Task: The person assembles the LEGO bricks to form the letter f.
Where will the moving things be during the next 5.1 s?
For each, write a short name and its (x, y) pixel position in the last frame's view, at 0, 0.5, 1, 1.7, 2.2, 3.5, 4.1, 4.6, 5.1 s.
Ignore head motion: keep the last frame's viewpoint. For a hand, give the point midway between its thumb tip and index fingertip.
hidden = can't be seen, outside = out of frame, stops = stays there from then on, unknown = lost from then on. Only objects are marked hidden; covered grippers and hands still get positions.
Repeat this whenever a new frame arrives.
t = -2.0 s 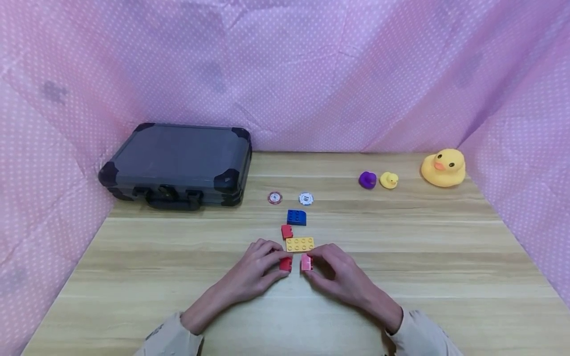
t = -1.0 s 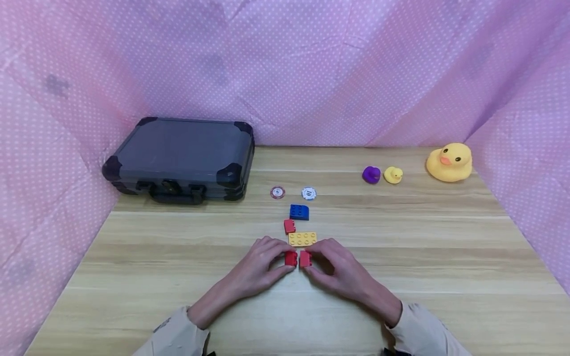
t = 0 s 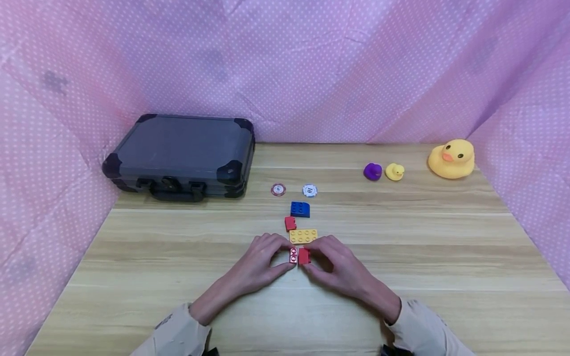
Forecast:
right hand: (302, 261) (298, 260) (295, 260) (291, 258) stops

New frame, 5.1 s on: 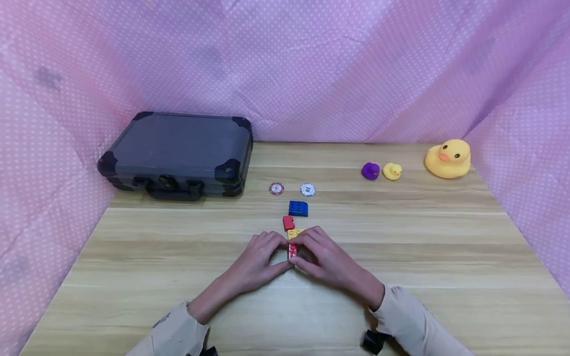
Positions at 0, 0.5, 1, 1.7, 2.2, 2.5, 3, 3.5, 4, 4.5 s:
long yellow LEGO brick: (295, 233) (295, 233) (295, 233) (303, 235) (304, 236) (305, 235) (305, 233) (302, 236) (298, 244) (297, 246)
right hand: (287, 255) (295, 248) (304, 239) (306, 239) (307, 240) (307, 240) (308, 238) (307, 240) (303, 250) (301, 252)

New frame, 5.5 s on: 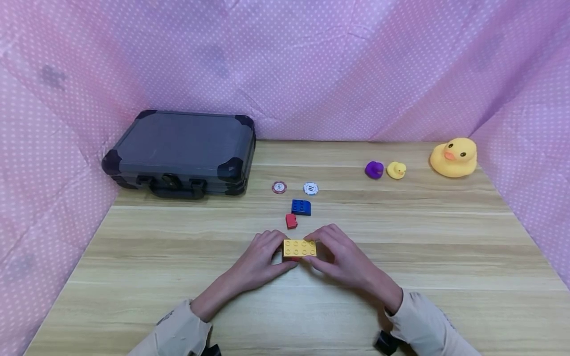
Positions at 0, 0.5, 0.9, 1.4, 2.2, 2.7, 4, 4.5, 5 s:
right hand: (303, 254) (303, 255) (302, 255) (302, 255) (301, 256) (301, 254) (300, 227) (295, 225) (294, 224)

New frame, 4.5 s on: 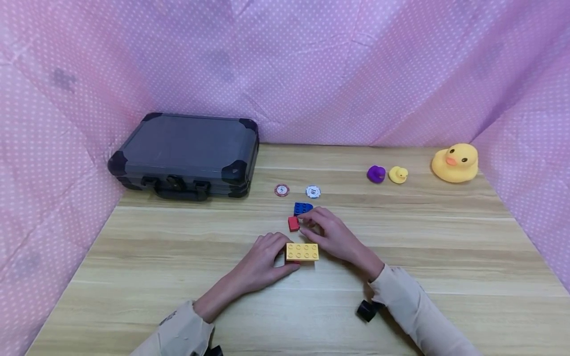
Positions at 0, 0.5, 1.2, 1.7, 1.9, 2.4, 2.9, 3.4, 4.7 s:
small red LEGO brick: (294, 224) (294, 223) (296, 229) (304, 228) (306, 226) (310, 224) (307, 232) (302, 244) (300, 247)
right hand: (298, 227) (296, 226) (296, 232) (303, 230) (307, 229) (310, 229) (306, 234) (300, 247) (297, 250)

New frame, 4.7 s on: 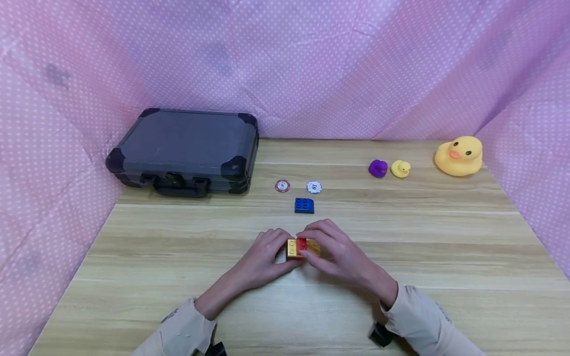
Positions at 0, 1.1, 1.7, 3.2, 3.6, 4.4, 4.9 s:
right hand: (298, 248) (294, 250) (294, 250) (294, 250) (301, 240) (309, 207) (305, 206)

